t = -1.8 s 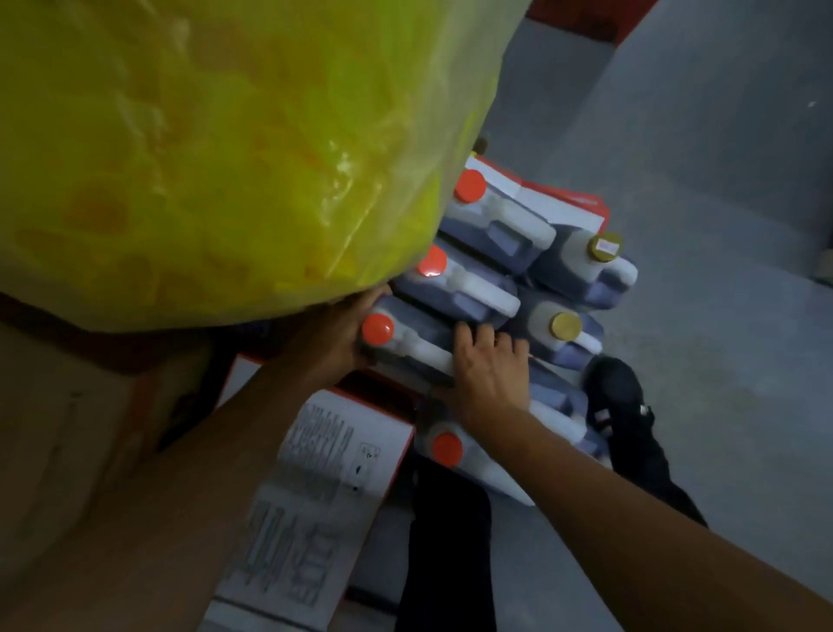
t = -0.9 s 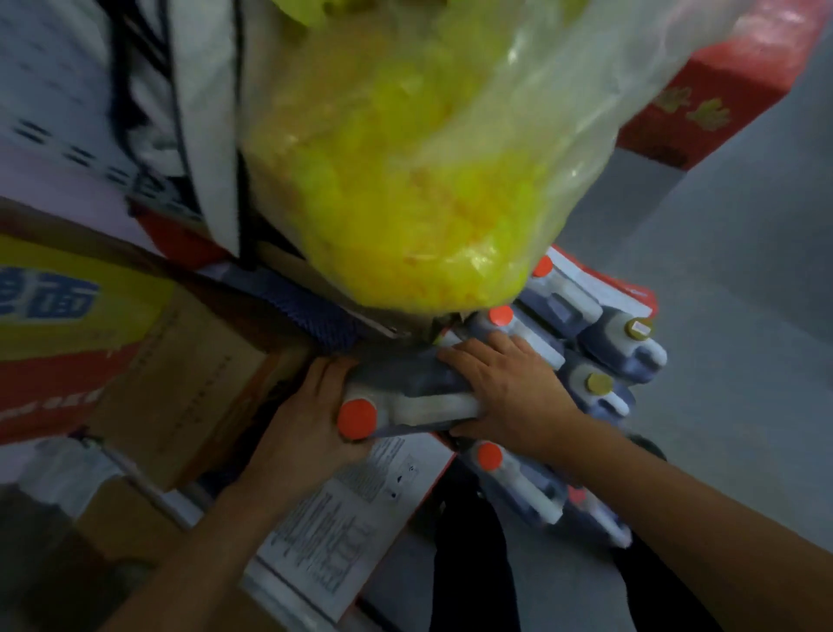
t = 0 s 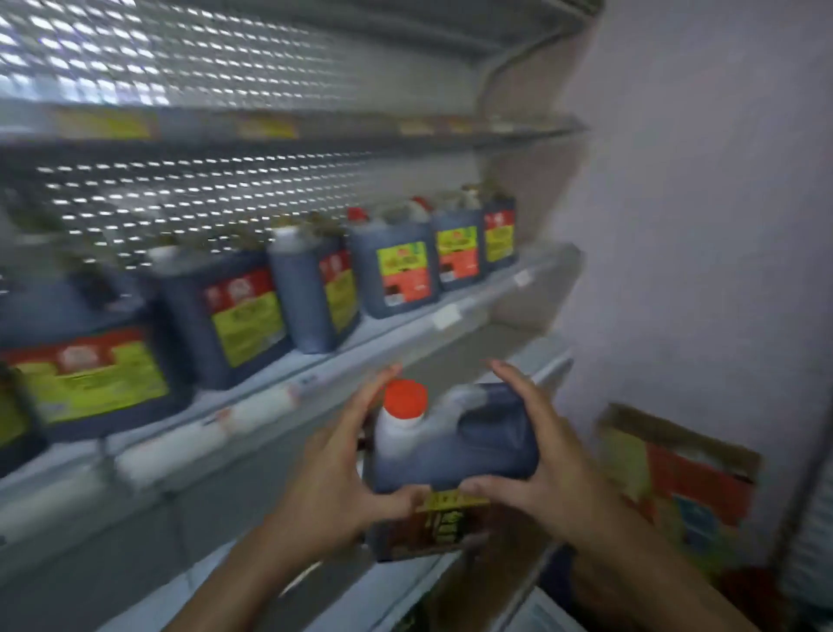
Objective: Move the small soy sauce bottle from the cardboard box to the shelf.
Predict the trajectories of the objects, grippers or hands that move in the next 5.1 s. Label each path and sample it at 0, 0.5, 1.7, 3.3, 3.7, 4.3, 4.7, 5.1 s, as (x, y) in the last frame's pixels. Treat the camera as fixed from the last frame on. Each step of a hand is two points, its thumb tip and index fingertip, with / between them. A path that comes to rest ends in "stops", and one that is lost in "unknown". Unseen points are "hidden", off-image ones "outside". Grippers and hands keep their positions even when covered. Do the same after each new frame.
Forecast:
right hand: (464, 480)/(489, 363) outside unknown

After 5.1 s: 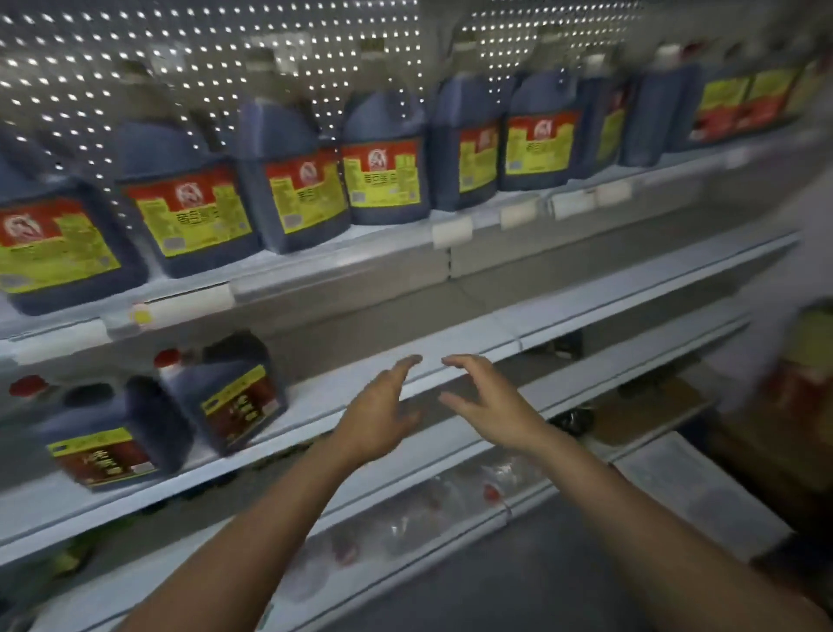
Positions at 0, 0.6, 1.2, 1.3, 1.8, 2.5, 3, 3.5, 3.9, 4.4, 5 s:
dark sauce jug with red cap: hidden hidden outside outside outside outside outside outside (824, 564) outside outside
left hand: (423, 409)/(421, 354) (775, 480)/(775, 443) (784, 460)/(796, 448) (774, 462)/(793, 453) (793, 501)/(803, 499) outside outside (780, 581)/(808, 584) (791, 556)/outside outside outside
right hand: (444, 392)/(443, 360) outside outside outside outside outside outside outside (826, 577)/outside outside outside

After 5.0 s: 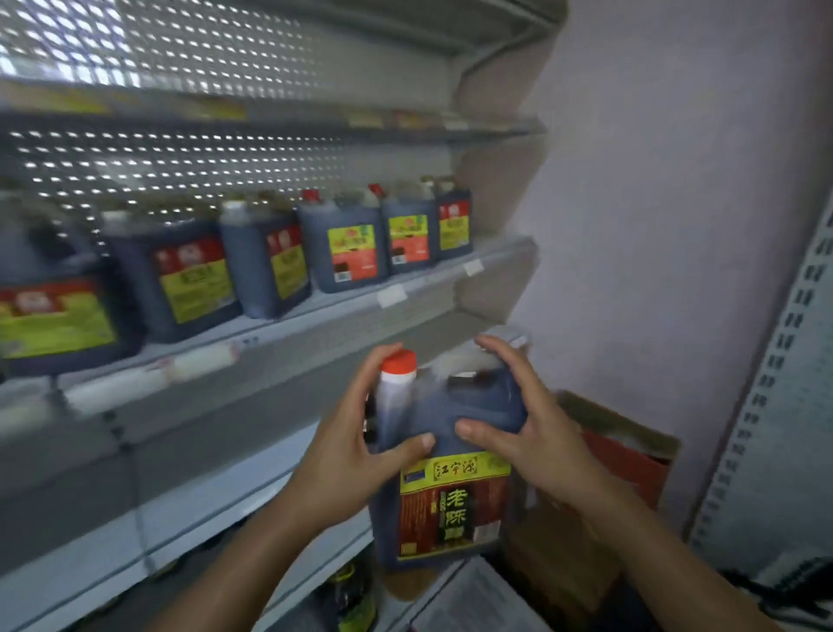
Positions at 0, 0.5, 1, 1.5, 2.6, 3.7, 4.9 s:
dark sauce jug with red cap: (445, 463) outside outside outside outside outside hidden
left hand: (432, 435)/(404, 346) outside outside outside outside outside outside
right hand: (459, 419)/(485, 336) outside outside outside outside outside outside

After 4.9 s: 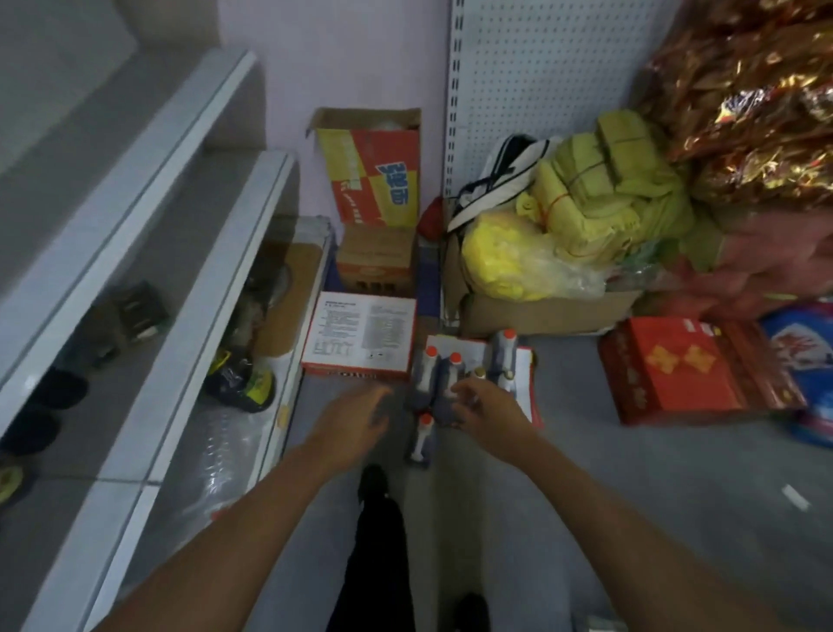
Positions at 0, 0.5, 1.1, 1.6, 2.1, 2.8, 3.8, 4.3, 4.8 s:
dark sauce jug with red cap: (504, 354) (504, 354) (504, 354) (503, 348) (481, 339) (356, 222) outside outside outside
left hand: (384, 419)/(391, 397) (415, 330)/(423, 323) (481, 347)/(487, 332) (482, 344)/(497, 324) (475, 349)/(483, 320) (346, 249)/(328, 210) unknown
right hand: (458, 407)/(454, 397) (474, 341)/(474, 337) (498, 351)/(518, 347) (494, 345)/(510, 346) (481, 345)/(485, 325) (369, 244)/(372, 198) outside outside outside

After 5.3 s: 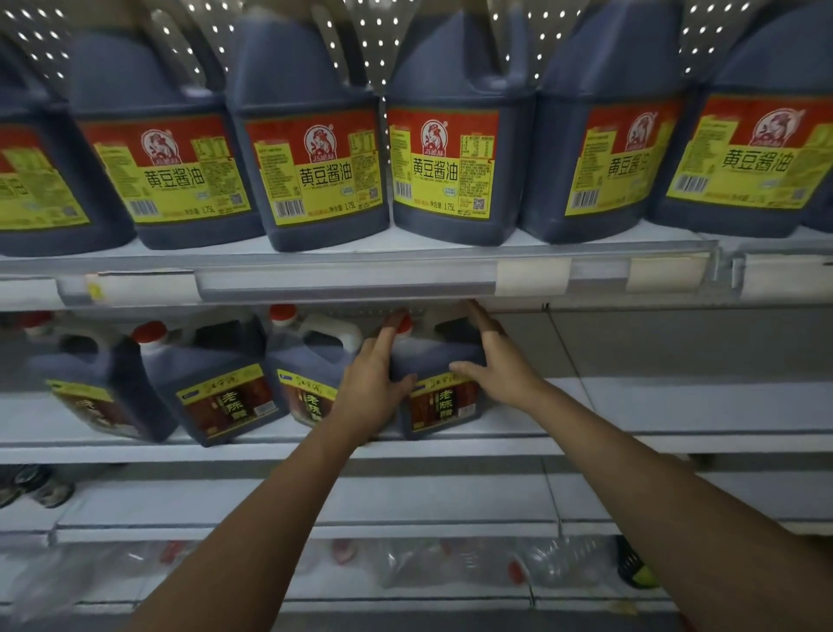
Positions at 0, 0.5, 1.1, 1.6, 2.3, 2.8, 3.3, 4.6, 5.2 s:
dark sauce jug with red cap: (437, 375) (440, 374) (419, 370) stops
left hand: (414, 374)/(400, 325) (411, 377)/(404, 314) (695, 533)/(703, 481) outside outside outside outside outside outside
right hand: (450, 364)/(467, 296) (450, 362)/(468, 293) (740, 562)/(758, 519) outside outside outside outside outside unknown

